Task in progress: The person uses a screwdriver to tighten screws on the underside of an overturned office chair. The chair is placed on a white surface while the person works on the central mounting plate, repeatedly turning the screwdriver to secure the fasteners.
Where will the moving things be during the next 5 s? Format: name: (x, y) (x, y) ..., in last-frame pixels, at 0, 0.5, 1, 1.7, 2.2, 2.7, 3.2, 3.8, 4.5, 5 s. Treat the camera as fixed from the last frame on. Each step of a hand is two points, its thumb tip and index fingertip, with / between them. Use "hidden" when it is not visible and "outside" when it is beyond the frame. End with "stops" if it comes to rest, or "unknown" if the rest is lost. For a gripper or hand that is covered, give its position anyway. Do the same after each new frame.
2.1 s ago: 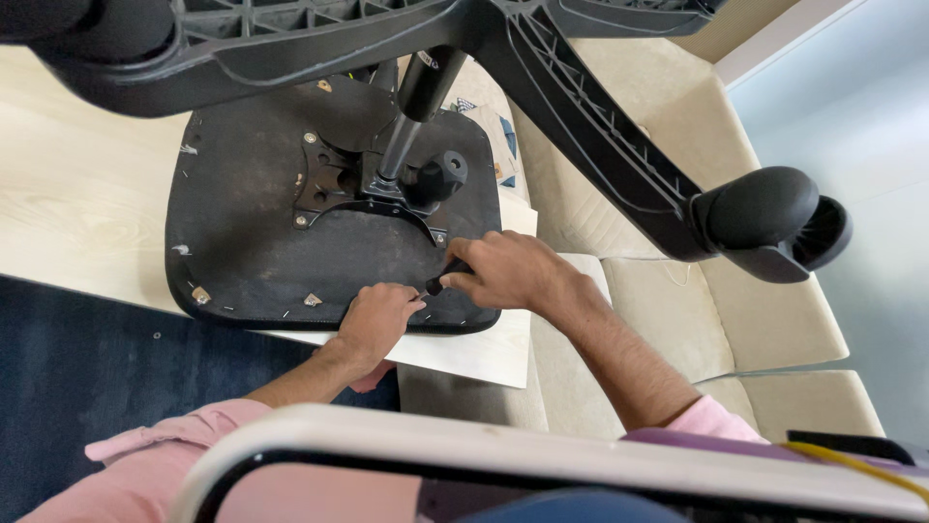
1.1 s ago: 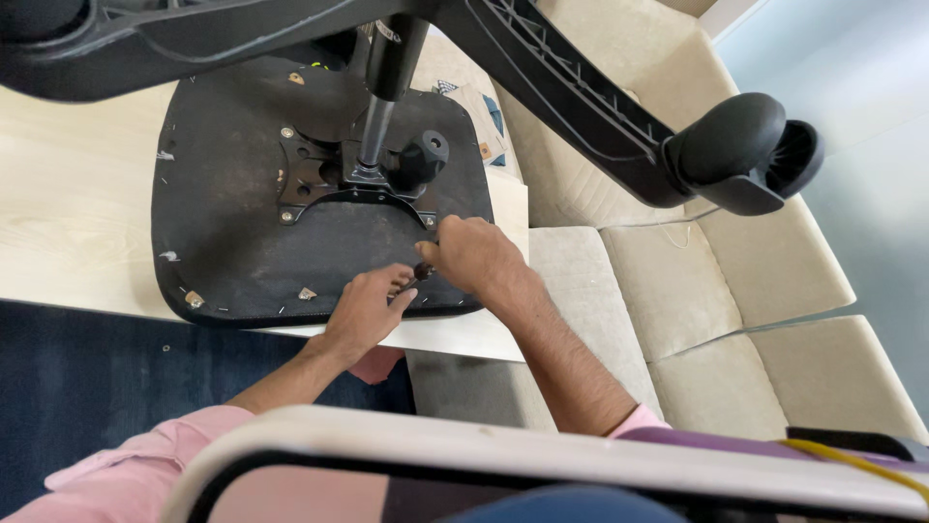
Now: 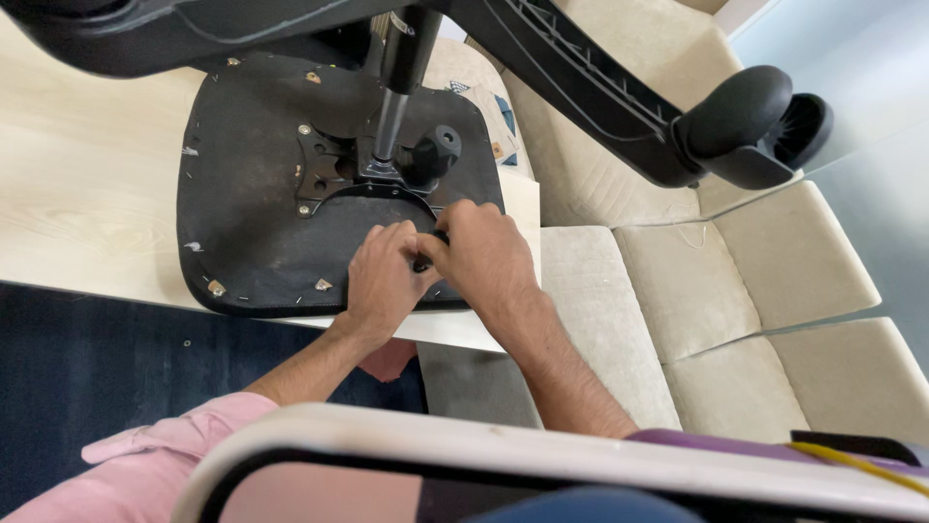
black-handled screwdriver: (430, 250) (446, 251) (454, 251) (453, 255) (457, 251) (457, 251) (444, 263) stops
left hand: (447, 267)/(415, 261) (463, 271)/(434, 259) (459, 267)/(454, 252) (465, 269)/(451, 244) (466, 270)/(458, 246) (445, 272)/(454, 258) (464, 272)/(452, 264) (460, 281)/(452, 257) (458, 268)/(457, 261) (475, 274)/(451, 287)
right hand: (425, 249)/(447, 254) (434, 248)/(463, 244) (479, 250)/(453, 229) (464, 239)/(480, 253) (467, 247)/(477, 235) (462, 260)/(463, 237) (458, 245)/(465, 235) (432, 252)/(464, 240) (449, 214)/(474, 239) (438, 234)/(474, 257)

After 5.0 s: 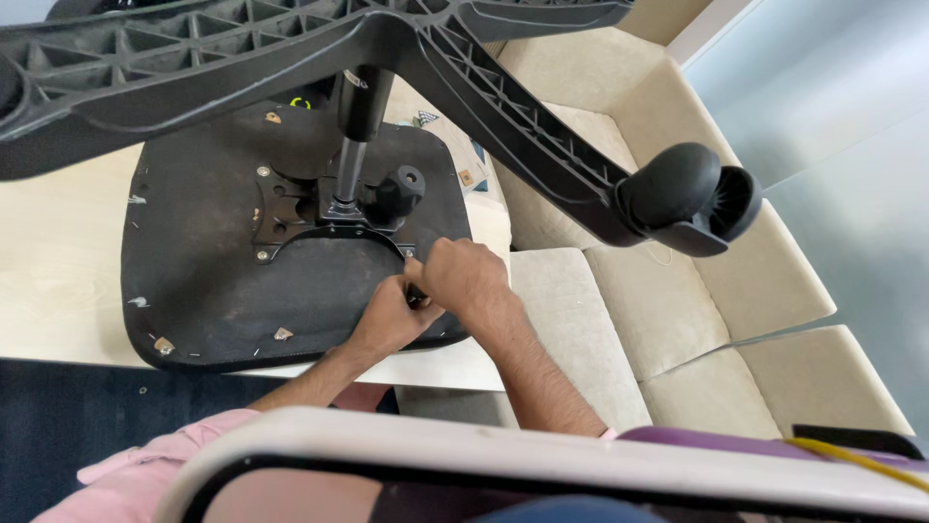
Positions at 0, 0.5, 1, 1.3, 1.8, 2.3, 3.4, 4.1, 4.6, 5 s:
black-handled screwdriver: (417, 292) (403, 288) (398, 293) (409, 289) (412, 292) (417, 292) (416, 293) (411, 293) (417, 290) (422, 290)
left hand: (448, 303)/(424, 316) (412, 302)/(404, 292) (414, 309)/(407, 285) (416, 313)/(405, 291) (419, 318)/(403, 293) (429, 318)/(414, 283) (428, 318)/(409, 292) (423, 311)/(412, 292) (421, 308)/(411, 266) (422, 310)/(418, 283)
right hand: (408, 265)/(446, 286) (417, 286)/(386, 282) (408, 296)/(392, 277) (405, 293)/(423, 283) (406, 294)/(420, 279) (417, 296)/(419, 280) (420, 284)/(436, 274) (403, 267)/(419, 248) (415, 283)/(408, 258) (418, 295)/(418, 271)

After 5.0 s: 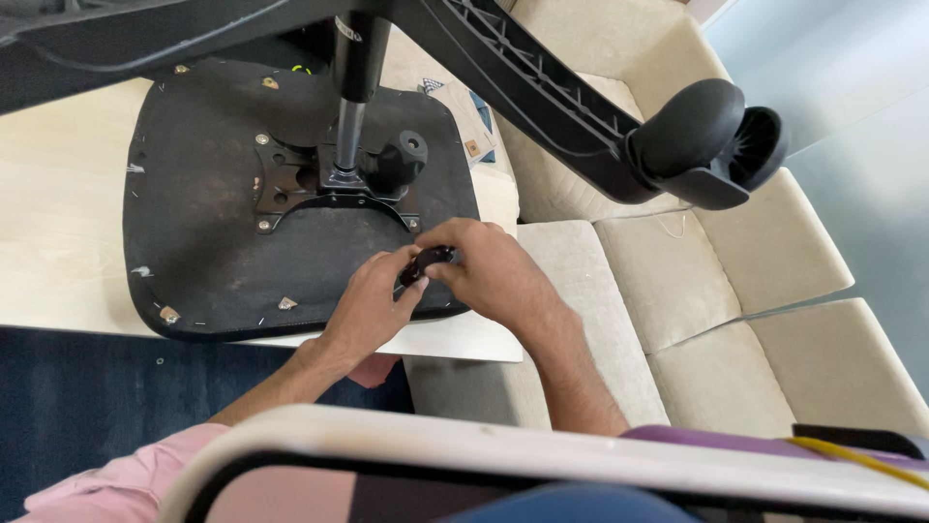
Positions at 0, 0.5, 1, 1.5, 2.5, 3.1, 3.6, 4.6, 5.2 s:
black-handled screwdriver: (424, 263) (429, 273) (429, 272) (429, 269) (421, 260) (415, 281) (409, 281) (401, 284) (410, 276)
left hand: (425, 285)/(421, 257) (439, 285)/(435, 258) (436, 290)/(432, 268) (435, 286)/(437, 267) (415, 285)/(421, 262) (420, 293)/(424, 280) (421, 290)/(423, 276) (405, 297)/(393, 300) (404, 296)/(394, 302)
right hand: (420, 267)/(419, 243) (420, 271)/(417, 252) (431, 270)/(430, 258) (447, 262)/(449, 252) (431, 274)/(450, 260) (439, 286)/(442, 271) (416, 272)/(450, 277) (400, 253)/(429, 273) (420, 281)/(446, 268)

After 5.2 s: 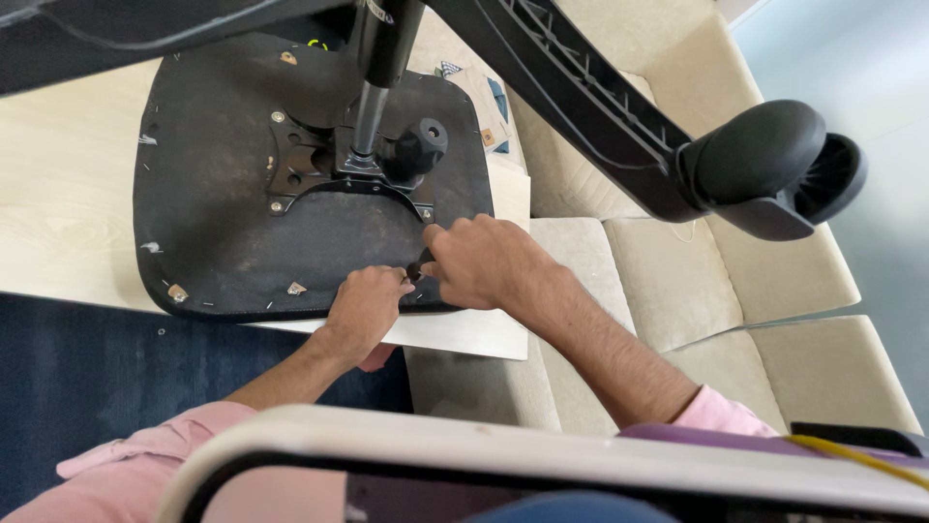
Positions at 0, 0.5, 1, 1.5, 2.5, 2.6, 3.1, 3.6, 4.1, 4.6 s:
black-handled screwdriver: (420, 266) (419, 259) (413, 266) (429, 268) (418, 258) (418, 259) (426, 257) (421, 260) (424, 251) (428, 249)
left hand: (410, 285)/(400, 290) (408, 283)/(400, 294) (408, 284)/(398, 293) (411, 291)/(400, 291) (435, 277)/(410, 261) (440, 277)/(428, 251) (442, 272)/(426, 253) (439, 274)/(420, 249) (434, 272)/(429, 248) (440, 270)/(432, 255)
right hand: (432, 272)/(458, 260) (423, 253)/(453, 256) (417, 238)/(450, 260) (427, 241)/(476, 267) (415, 258)/(434, 249) (422, 279)/(415, 247) (443, 260)/(419, 246) (422, 239)/(444, 254) (412, 234)/(432, 208) (441, 259)/(442, 237)

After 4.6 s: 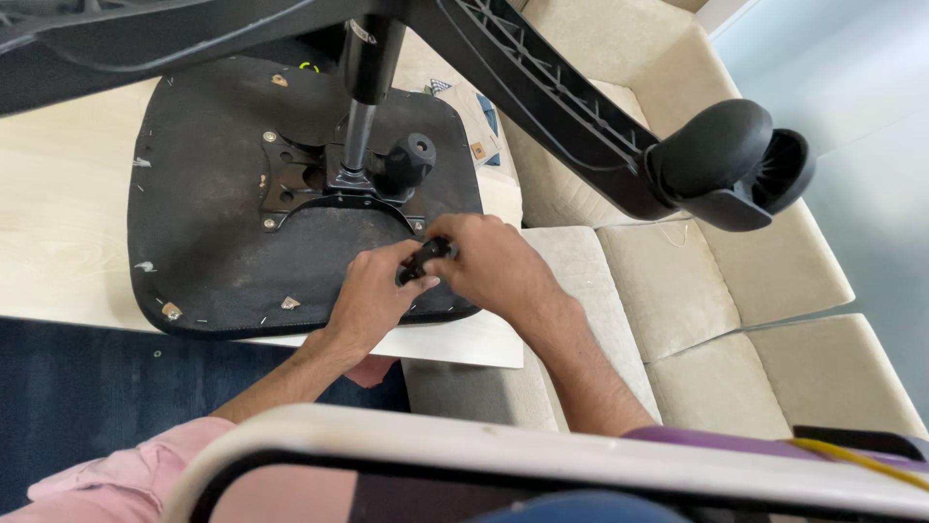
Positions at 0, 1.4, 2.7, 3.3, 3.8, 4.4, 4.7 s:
black-handled screwdriver: (421, 260) (432, 277) (423, 273) stops
left hand: (434, 281)/(426, 266) (456, 292)/(449, 282) (440, 289)/(428, 262) (430, 284)/(424, 273) (434, 300)/(409, 280) (432, 289)/(430, 266) (431, 298)/(415, 269)
right hand: (433, 269)/(434, 247) (447, 284)/(458, 270) (416, 266)/(460, 270) (425, 273)/(433, 256) (414, 281)/(443, 280) (434, 283)/(411, 260) (416, 280)/(427, 267)

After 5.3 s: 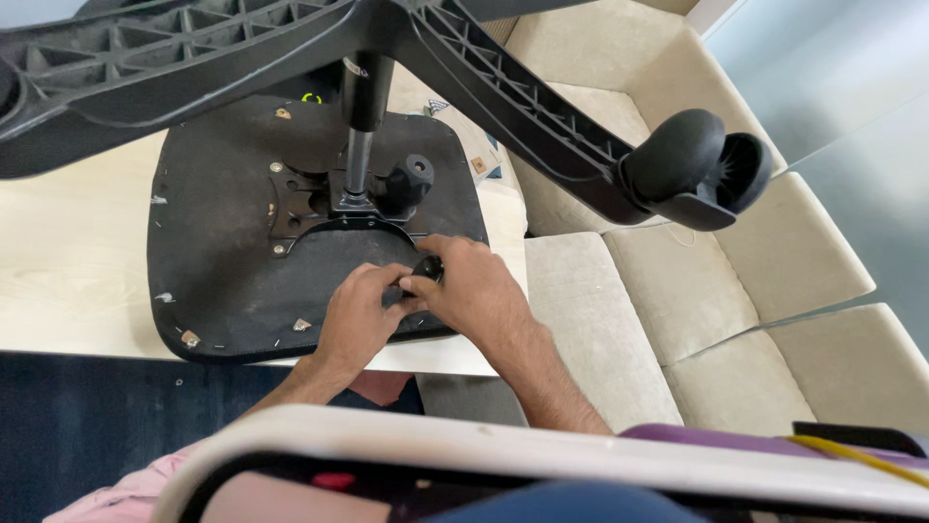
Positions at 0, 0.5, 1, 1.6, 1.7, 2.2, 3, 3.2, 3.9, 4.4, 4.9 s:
left hand: (425, 305)/(412, 283) (422, 311)/(392, 297) (435, 308)/(419, 286) (432, 300)/(416, 276) (433, 300)/(417, 273) (428, 297)/(417, 274) (432, 297)/(420, 275) (427, 294)/(423, 268) (438, 297)/(426, 269) (434, 306)/(428, 282) (439, 308)/(423, 276)
right hand: (408, 288)/(427, 252) (405, 303)/(430, 284) (428, 293)/(425, 281) (437, 278)/(415, 259) (436, 278)/(422, 258) (410, 278)/(407, 246) (413, 278)/(434, 265) (418, 276)/(403, 251) (433, 270)/(457, 274) (427, 264)/(475, 275) (431, 262)/(450, 283)

